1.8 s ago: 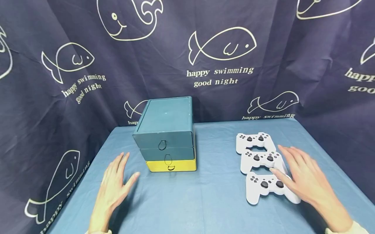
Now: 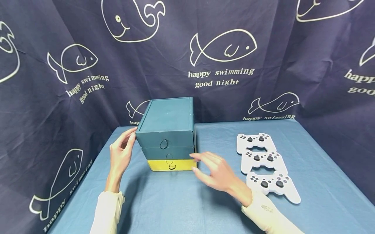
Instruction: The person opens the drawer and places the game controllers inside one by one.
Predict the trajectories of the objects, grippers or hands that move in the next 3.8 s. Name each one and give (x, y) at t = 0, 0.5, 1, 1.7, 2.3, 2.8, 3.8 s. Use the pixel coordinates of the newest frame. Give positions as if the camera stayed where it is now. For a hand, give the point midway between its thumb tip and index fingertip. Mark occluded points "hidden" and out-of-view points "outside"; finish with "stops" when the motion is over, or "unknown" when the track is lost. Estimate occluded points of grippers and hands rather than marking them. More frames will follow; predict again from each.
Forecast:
right hand: (194, 162) (178, 154) (168, 149) (163, 148) (163, 148) (163, 149) (161, 156)

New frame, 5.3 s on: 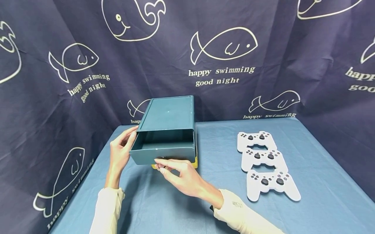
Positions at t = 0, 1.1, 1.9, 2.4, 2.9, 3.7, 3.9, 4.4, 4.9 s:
teal plastic drawer: (163, 156) (161, 164) (159, 171) (159, 173) stops
right hand: (161, 167) (160, 177) (159, 184) (158, 186) (158, 187) (173, 190) (182, 190) (204, 177) (230, 152)

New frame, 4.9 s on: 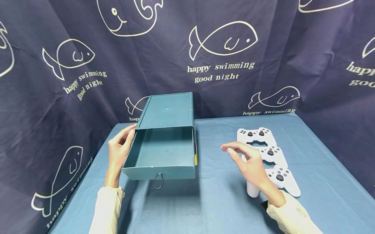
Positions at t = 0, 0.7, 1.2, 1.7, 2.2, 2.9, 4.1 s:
right hand: (230, 149) (257, 136) (275, 130) (278, 130) (275, 133) (273, 135) (271, 135)

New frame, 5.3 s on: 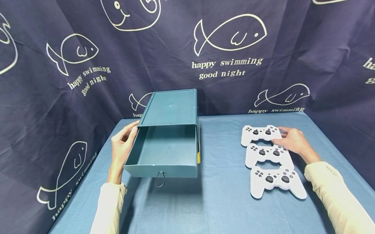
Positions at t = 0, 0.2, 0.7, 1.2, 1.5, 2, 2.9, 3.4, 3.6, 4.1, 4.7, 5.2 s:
white game controller: (262, 132) (263, 131) (265, 127) (263, 127) (261, 126) (254, 126) (236, 123) (214, 126) (206, 126) (194, 130) (181, 133) (176, 137)
right hand: (279, 134) (281, 133) (284, 130) (282, 130) (280, 130) (274, 129) (256, 126) (236, 127) (228, 128) (216, 131) (205, 134) (200, 136)

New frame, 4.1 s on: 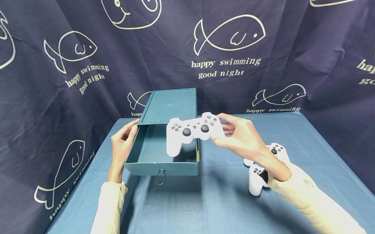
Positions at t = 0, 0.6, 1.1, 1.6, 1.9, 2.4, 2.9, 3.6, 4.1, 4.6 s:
white game controller: (195, 128) (183, 132) (178, 135) (175, 136) (175, 139) (174, 140) (171, 141) (167, 142) (168, 148) (168, 148)
right hand: (217, 130) (206, 133) (201, 135) (198, 135) (196, 137) (195, 136) (191, 138) (188, 139) (185, 138) (179, 171)

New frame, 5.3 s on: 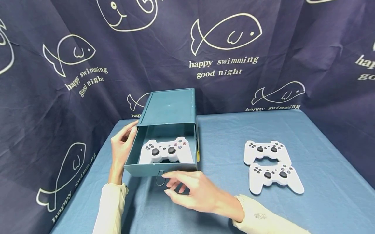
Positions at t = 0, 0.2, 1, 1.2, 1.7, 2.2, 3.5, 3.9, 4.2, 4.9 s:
teal plastic drawer: (161, 169) (160, 169) (161, 169) (161, 168) (161, 167) (162, 164) (163, 151) (163, 148) (164, 146) (165, 143)
right hand: (167, 186) (165, 185) (160, 185) (161, 184) (161, 181) (161, 178) (162, 164) (163, 159) (163, 157) (164, 153)

